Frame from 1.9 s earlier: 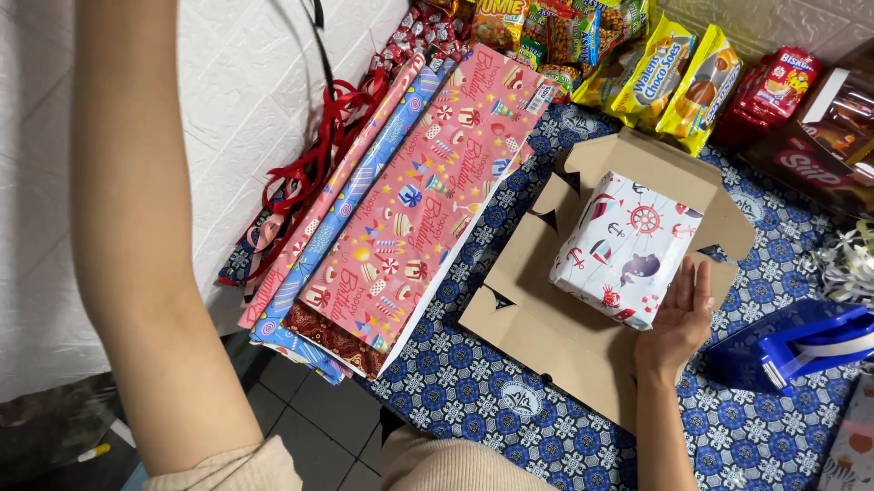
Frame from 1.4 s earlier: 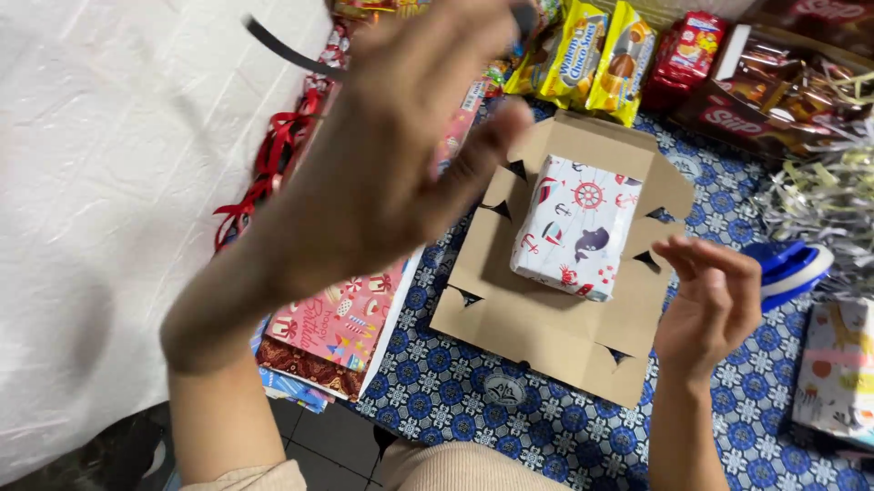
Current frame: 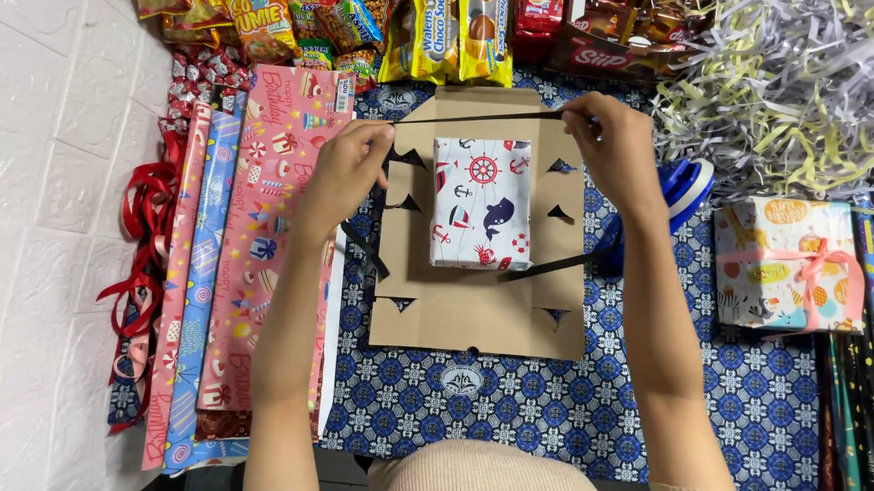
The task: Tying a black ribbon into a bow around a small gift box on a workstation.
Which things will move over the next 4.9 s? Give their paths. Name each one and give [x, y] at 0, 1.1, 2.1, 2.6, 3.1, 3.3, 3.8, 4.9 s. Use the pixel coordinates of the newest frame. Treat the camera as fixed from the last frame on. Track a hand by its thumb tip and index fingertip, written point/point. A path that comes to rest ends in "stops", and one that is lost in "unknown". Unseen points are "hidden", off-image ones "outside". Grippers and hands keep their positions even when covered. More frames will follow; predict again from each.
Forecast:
small gift box in white nautical paper: [482, 202] [467, 243] [484, 238] [493, 229] [497, 214] [475, 210] [467, 212] [467, 212]
black ribbon: [478, 117] [453, 147] [418, 201] [409, 191] [412, 220] [404, 216] [400, 218] [404, 209]
left hand: [390, 131]/[396, 133] [397, 186]/[415, 175] [405, 205]/[423, 207] [350, 186]/[387, 215] [321, 194]/[367, 229] [320, 195]/[367, 222] [326, 199]/[357, 212] [295, 202]/[320, 180]
right hand: [569, 116]/[563, 108] [507, 186]/[494, 189] [505, 228]/[533, 183] [523, 210]/[517, 195] [534, 195]/[520, 188] [503, 194]/[508, 181] [525, 218]/[533, 190] [597, 217]/[568, 224]

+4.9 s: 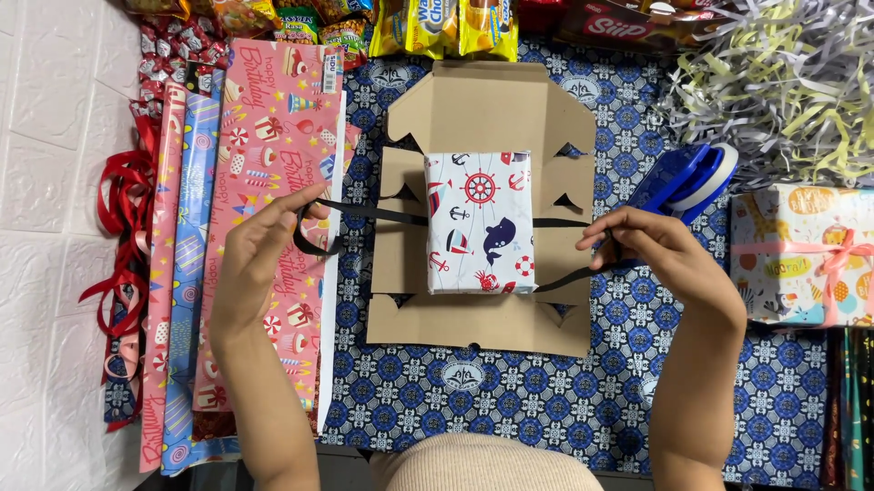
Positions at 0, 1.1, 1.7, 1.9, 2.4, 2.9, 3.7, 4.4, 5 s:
black ribbon: [410, 218] [399, 209] [443, 187] [457, 193] [463, 209] [492, 164] [568, 203] [486, 200] [474, 191]
left hand: [291, 215]/[319, 186] [208, 203]/[270, 91] [401, 183]/[471, 122] [391, 172]/[465, 124] [338, 175]/[409, 211] [444, 190]/[506, 213] [380, 177]/[452, 163] [470, 207]/[508, 222] [441, 169]/[480, 177]
right hand: [621, 228]/[589, 233] [676, 166]/[628, 178] [504, 214]/[454, 223] [484, 211]/[461, 227] [542, 150]/[492, 162] [525, 172]/[477, 158] [759, 109]/[682, 104] [488, 157]/[455, 169] [531, 215]/[516, 192]

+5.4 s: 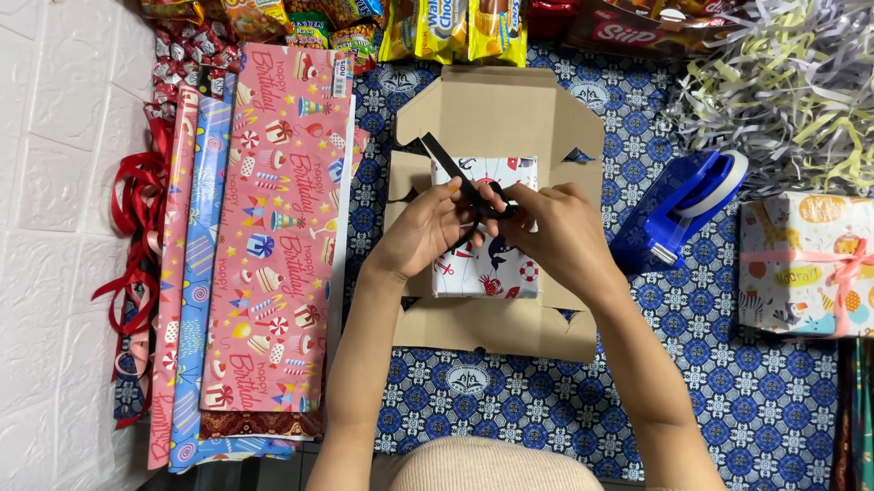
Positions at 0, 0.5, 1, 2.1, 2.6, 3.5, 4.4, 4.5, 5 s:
black ribbon: [478, 200] [478, 203] [486, 198] [485, 213] [485, 213] [485, 214] [492, 215] [491, 214] [498, 217]
left hand: [457, 180]/[494, 196] [457, 184]/[488, 203] [449, 190]/[457, 210] [390, 210]/[396, 229] [372, 240]/[373, 257] [463, 206]/[445, 207] [482, 223]/[486, 195] [482, 221]/[487, 194] [501, 190]/[482, 195]
right hand: [503, 227]/[504, 202] [512, 209]/[495, 201] [564, 189]/[552, 162] [625, 208]/[613, 205] [602, 220]/[602, 204] [530, 217]/[532, 210] [508, 223]/[508, 215] [502, 220]/[503, 215] [500, 221]/[506, 218]

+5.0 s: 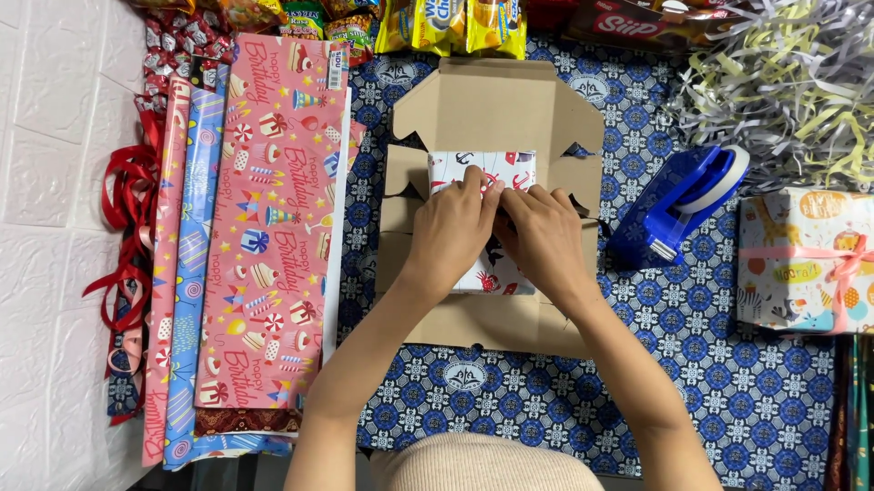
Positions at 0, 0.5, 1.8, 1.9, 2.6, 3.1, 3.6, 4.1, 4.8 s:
black ribbon: [497, 213] [486, 213] [492, 217] [492, 217] [490, 217] [486, 215] [482, 216] [481, 214] [479, 209]
left hand: [500, 185]/[481, 191] [475, 190]/[472, 199] [490, 197]/[464, 228] [488, 194]/[466, 233] [473, 188]/[471, 228] [469, 180]/[462, 231] [482, 185]/[470, 239] [475, 179]/[476, 228] [434, 168]/[465, 226]
right hand: [498, 218]/[505, 215] [512, 216]/[515, 211] [512, 216]/[518, 220] [512, 217]/[517, 221] [509, 219]/[513, 222] [513, 219]/[517, 235] [495, 220]/[491, 227] stops

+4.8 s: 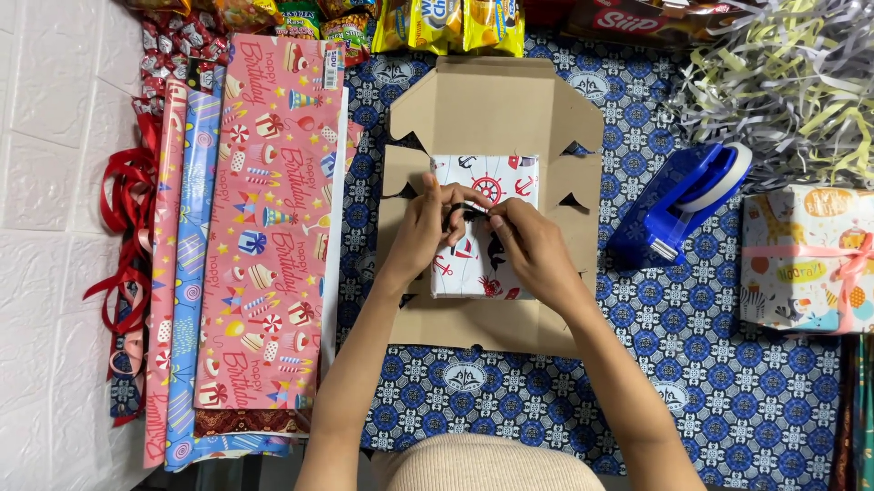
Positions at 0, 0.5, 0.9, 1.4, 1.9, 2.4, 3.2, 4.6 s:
left hand: [428, 170]/[460, 227] [466, 183]/[476, 220] [476, 185]/[478, 218] [483, 193]/[489, 214] [484, 215]/[490, 212] [493, 240]/[490, 196] [482, 211]/[482, 200] [491, 166]/[473, 210]
right hand: [497, 218]/[491, 222] [499, 221]/[486, 213] [498, 225]/[485, 217] [494, 223]/[493, 212] [494, 224]/[499, 193] [492, 224]/[490, 194] [494, 221]/[490, 212] [488, 218]/[486, 209]

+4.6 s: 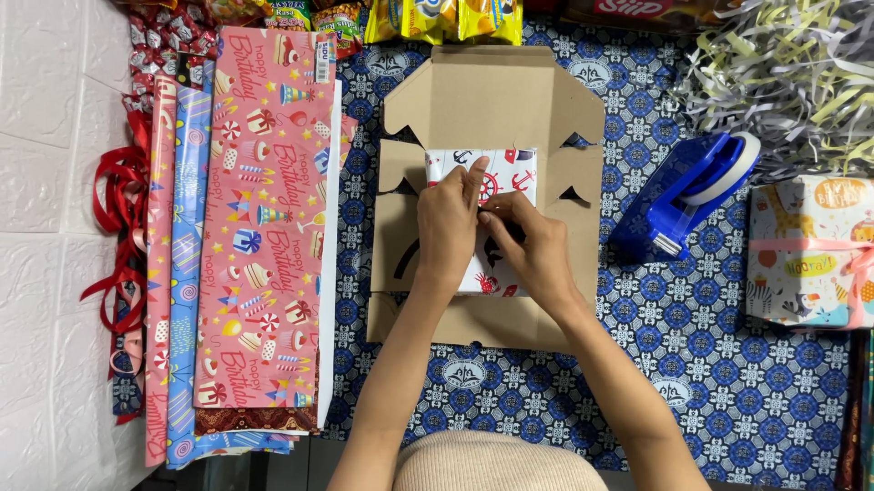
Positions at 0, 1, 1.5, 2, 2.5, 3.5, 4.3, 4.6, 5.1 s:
left hand: [487, 161]/[470, 206] [497, 161]/[476, 207] [502, 171]/[478, 205] [501, 178]/[478, 205] [499, 179]/[475, 204] [478, 183]/[461, 207] [475, 218]/[472, 201] [480, 206]/[474, 185] [491, 188]/[478, 179]
right hand: [484, 215]/[482, 205] [480, 228]/[484, 223] [483, 223]/[489, 209] [488, 222]/[489, 210] [488, 225]/[491, 213] [536, 205]/[515, 190] [532, 208]/[513, 195] [523, 206]/[521, 203] [517, 203]/[515, 202]

